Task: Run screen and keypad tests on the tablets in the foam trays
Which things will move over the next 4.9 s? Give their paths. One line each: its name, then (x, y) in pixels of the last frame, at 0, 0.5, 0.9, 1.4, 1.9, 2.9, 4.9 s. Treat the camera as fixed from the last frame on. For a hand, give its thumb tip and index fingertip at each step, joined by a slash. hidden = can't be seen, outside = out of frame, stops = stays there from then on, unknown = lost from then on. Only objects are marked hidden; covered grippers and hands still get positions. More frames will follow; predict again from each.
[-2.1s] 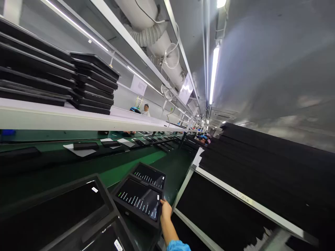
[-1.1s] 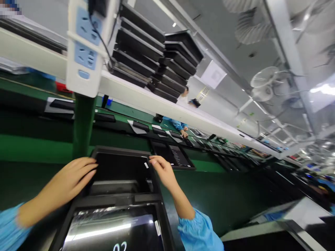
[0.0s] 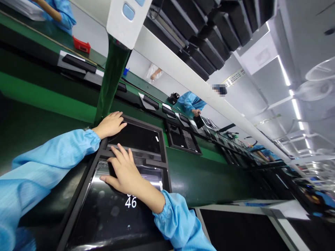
left hand: (125, 125)/(124, 121) (124, 124)/(122, 121) (124, 124)/(122, 120) (124, 124)/(122, 121) (126, 125)/(124, 120) (69, 243)/(95, 220) unknown
right hand: (97, 181)/(106, 163) (98, 180)/(105, 161) (109, 186)/(112, 157) (150, 159)/(152, 142) (135, 155)/(130, 150) (128, 143)/(123, 140) unknown

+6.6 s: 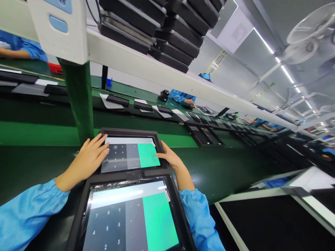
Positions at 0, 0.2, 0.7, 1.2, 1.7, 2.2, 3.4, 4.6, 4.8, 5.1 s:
left hand: (107, 150)/(110, 143) (102, 149)/(105, 136) (101, 151)/(104, 141) (78, 235)/(91, 201) (77, 235)/(93, 204) (89, 235)/(107, 210) (94, 178)/(105, 168) (96, 171)/(103, 163) (95, 170)/(102, 159) (94, 170)/(101, 158)
right hand: (155, 155)/(158, 139) (154, 156)/(157, 138) (152, 154)/(156, 139) (167, 214)/(175, 183) (167, 216)/(176, 182) (168, 217)/(176, 181) (165, 226)/(167, 201) outside outside outside

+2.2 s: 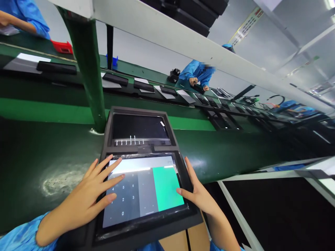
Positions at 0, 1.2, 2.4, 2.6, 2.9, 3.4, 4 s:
left hand: (111, 191)/(124, 175) (111, 150)/(119, 142) (112, 143)/(117, 138) (111, 143)/(117, 135) stops
right hand: (178, 186)/(187, 158) (176, 191)/(178, 171) outside/(116, 228) outside/(115, 230) outside/(109, 236) (150, 203)/(150, 188) outside/(106, 219)

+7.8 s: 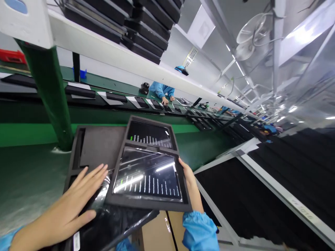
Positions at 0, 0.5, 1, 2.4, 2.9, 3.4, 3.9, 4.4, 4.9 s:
black foam tray with two tablets: (150, 153) (168, 136) (163, 119) (159, 124) stops
tablet with loose plastic film: (107, 223) (107, 223) (107, 223) (109, 194) (108, 193) (109, 193) (109, 195) (108, 194) (110, 198)
right hand: (173, 156)/(169, 160) (174, 141)/(174, 141) (162, 127)/(162, 127) (151, 185)/(150, 175) (147, 213)/(152, 185) (146, 216)/(152, 185) (144, 190)/(147, 170) (129, 221)/(123, 207) (142, 203)/(160, 175)

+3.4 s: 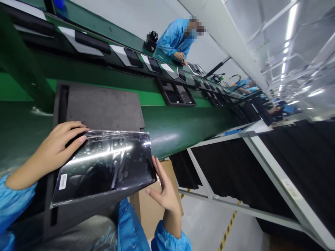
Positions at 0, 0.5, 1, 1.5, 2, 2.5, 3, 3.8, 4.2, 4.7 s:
tablet with loose plastic film: (106, 165) (107, 166) (106, 165) (108, 168) (102, 152) (103, 151) (100, 150) (91, 138) (105, 152) (102, 154)
left hand: (84, 137)/(88, 131) (75, 142)/(80, 133) (46, 156)/(52, 139) (70, 147)/(78, 135) (56, 225)/(66, 202) (75, 165)/(86, 145) (55, 182)/(64, 167) (3, 128)/(16, 117) (33, 179)/(44, 166) (73, 130)/(84, 117)
right hand: (146, 187)/(155, 159) (145, 164)/(150, 144) (128, 193)/(122, 180) (142, 173)/(164, 149) (131, 126)/(130, 99) (136, 138)/(141, 126) (132, 127)/(133, 120) (125, 129)/(125, 123) (139, 146)/(143, 135) (146, 134)/(144, 128)

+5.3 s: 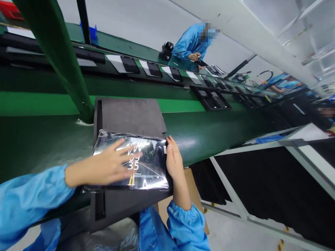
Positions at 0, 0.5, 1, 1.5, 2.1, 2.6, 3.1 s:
left hand: (128, 174)/(134, 174) (120, 150)/(131, 141) (64, 160)/(74, 145) (82, 180)/(87, 167) (79, 177)/(91, 163) (76, 178)/(91, 163) (91, 178)/(94, 160)
right hand: (169, 144)/(165, 137) (169, 145)/(166, 138) (152, 188)/(146, 173) (146, 191)/(137, 173) (164, 154)/(156, 147) (135, 203)/(126, 190) (143, 185)/(136, 171)

